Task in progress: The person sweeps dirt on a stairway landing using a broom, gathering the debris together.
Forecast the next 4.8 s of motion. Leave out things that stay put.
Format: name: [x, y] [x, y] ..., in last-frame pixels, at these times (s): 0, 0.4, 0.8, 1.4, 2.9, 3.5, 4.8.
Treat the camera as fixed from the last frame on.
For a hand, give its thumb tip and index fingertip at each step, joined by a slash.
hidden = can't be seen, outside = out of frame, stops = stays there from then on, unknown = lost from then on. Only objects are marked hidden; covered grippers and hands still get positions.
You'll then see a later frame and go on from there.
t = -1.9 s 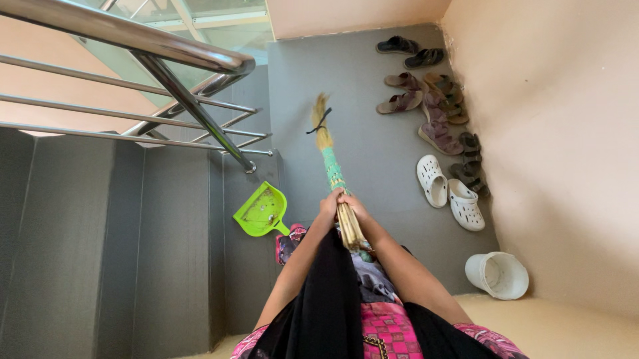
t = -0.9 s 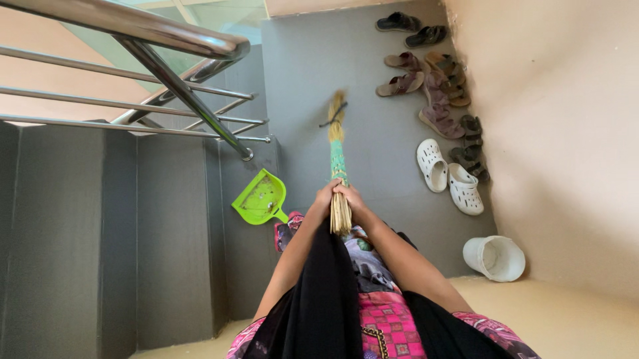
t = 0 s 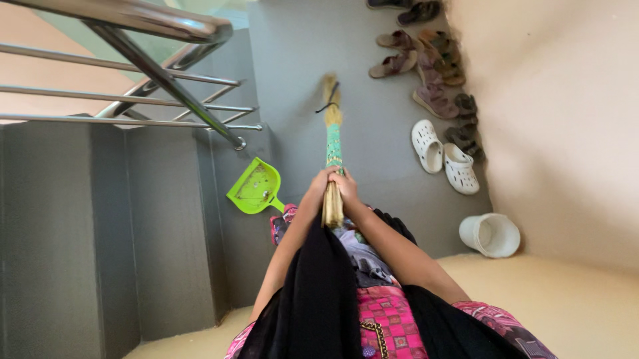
straw broom with green wrapped handle: [333, 145] [359, 172] [373, 149] [379, 169] [401, 210] [438, 255] [363, 184]
left hand: [337, 167]/[342, 175] [353, 180]/[359, 186] [366, 177]/[368, 186] [379, 182]/[384, 190] [400, 229]/[398, 239] [423, 268]/[417, 277] [369, 203]/[363, 213]
right hand: [332, 176]/[332, 169] [345, 184]/[345, 184] [362, 184]/[369, 174] [375, 193]/[373, 187] [400, 239]/[397, 230] [423, 270]/[422, 264] [368, 213]/[362, 209]

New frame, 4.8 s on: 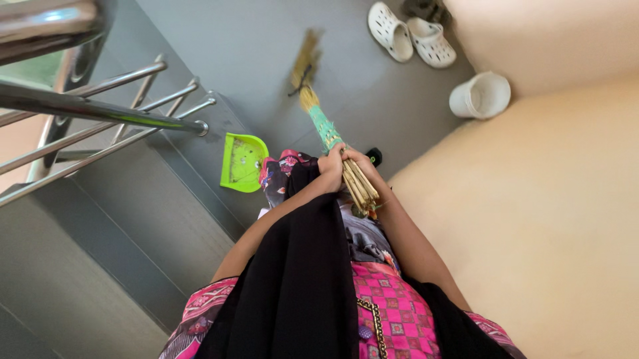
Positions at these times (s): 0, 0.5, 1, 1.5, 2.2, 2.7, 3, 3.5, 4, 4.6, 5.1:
straw broom with green wrapped handle: [324, 128] [268, 124] [268, 103] [283, 149] [256, 98] [265, 104] [271, 94] [257, 125] [246, 120] [266, 99] [279, 122]
left hand: [340, 145]/[340, 156] [301, 127]/[309, 138] [290, 119]/[301, 117] [298, 147]/[316, 141] [274, 108]/[290, 103] [279, 99]/[297, 105] [279, 106]/[296, 105] [276, 112]/[291, 114] [259, 123]/[277, 127] [279, 107]/[292, 106] [286, 113]/[301, 107]
right hand: [344, 157]/[336, 155] [307, 138]/[297, 137] [295, 132]/[293, 115] [309, 158]/[315, 163] [283, 119]/[284, 128] [282, 114]/[284, 124] [283, 118]/[285, 108] [268, 126]/[266, 133] [261, 131]/[261, 138] [283, 116]/[278, 113] [291, 125]/[293, 131]

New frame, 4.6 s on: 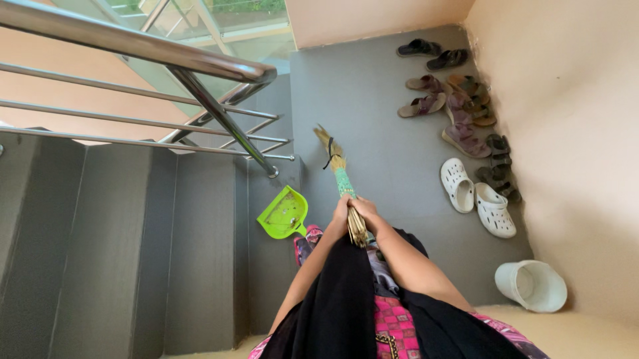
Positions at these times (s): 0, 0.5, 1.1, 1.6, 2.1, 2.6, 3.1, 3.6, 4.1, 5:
straw broom with green wrapped handle: [343, 182] [342, 201] [356, 180] [347, 193] [344, 171] [350, 186] [342, 185] [363, 175] [348, 199] [358, 191]
left hand: [350, 191]/[358, 196] [350, 199]/[364, 201] [361, 190]/[370, 193] [356, 193]/[365, 199] [351, 186]/[361, 190] [354, 189]/[364, 193] [356, 187]/[365, 193] [366, 188]/[374, 195] [364, 193]/[373, 199] [367, 191]/[379, 196]
right hand: [348, 198]/[345, 195] [351, 207]/[349, 212] [364, 198]/[371, 193] [361, 201]/[358, 208] [356, 193]/[359, 184] [358, 197]/[356, 199] [360, 193]/[357, 200] [366, 194]/[366, 190] [365, 202]/[365, 209] [368, 199]/[368, 203]

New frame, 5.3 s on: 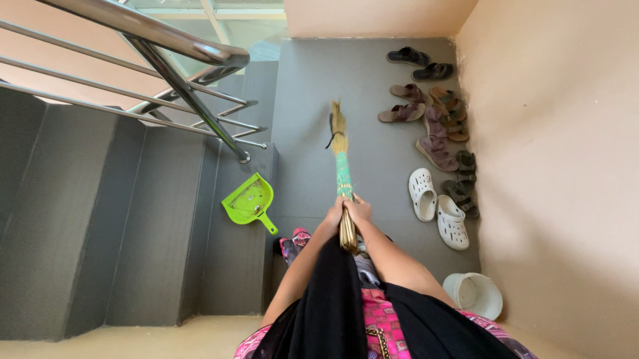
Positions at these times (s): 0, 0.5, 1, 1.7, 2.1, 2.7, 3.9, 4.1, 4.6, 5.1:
straw broom with green wrapped handle: [343, 174] [339, 193] [349, 174] [340, 176] [340, 197] [344, 182] [342, 190] [346, 181] [343, 192] [347, 189]
left hand: [343, 193]/[354, 202] [348, 198]/[351, 210] [351, 195]/[353, 206] [349, 194]/[351, 200] [347, 198]/[348, 209] [346, 197]/[346, 207] [357, 204]/[354, 211] stops
right hand: [345, 202]/[353, 193] [346, 202]/[344, 202] [352, 201]/[357, 191] [348, 200]/[354, 191] [344, 206]/[340, 208] [344, 204]/[342, 200] [351, 207]/[347, 203] [351, 206]/[357, 197] [350, 206]/[346, 205] [349, 205]/[348, 201]

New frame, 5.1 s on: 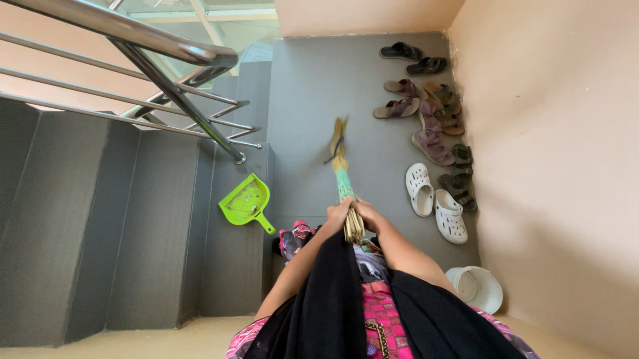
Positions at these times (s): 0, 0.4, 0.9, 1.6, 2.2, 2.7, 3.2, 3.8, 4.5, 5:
straw broom with green wrapped handle: [343, 183] [338, 180] [334, 193] [334, 188] [340, 181] [336, 175] [337, 187] [340, 181] [345, 175] [336, 173]
left hand: [351, 196]/[350, 204] [346, 194]/[348, 200] [346, 194]/[343, 208] [344, 193]/[344, 205] [346, 193]/[346, 201] [349, 194]/[348, 197] [345, 190]/[349, 200] [339, 190]/[346, 198] [338, 188]/[346, 195] [344, 188]/[345, 191]
right hand: [347, 199]/[346, 196] [344, 199]/[347, 192] [340, 202]/[335, 209] [338, 199]/[333, 198] [338, 200]/[337, 200] [343, 200]/[350, 190] [341, 200]/[341, 199] [342, 198]/[340, 200] [342, 195]/[344, 199] [341, 194]/[352, 186]

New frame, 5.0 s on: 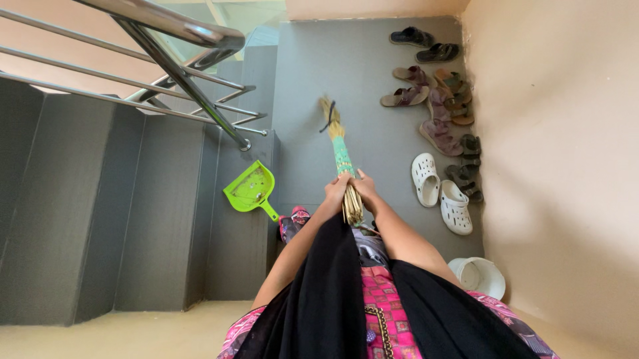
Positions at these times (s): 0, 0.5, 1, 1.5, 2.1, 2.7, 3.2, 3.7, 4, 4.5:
straw broom with green wrapped handle: [341, 156] [346, 164] [338, 147] [339, 175] [358, 152] [352, 155] [337, 176] [348, 157] [339, 175] [351, 158]
right hand: [346, 176]/[356, 170] [341, 177]/[340, 182] [346, 171]/[346, 167] [346, 179]/[342, 187] [354, 176]/[363, 169] [351, 179]/[358, 170] [347, 184]/[341, 190] [348, 180]/[350, 177] [348, 184]/[342, 192] [353, 182]/[352, 180]

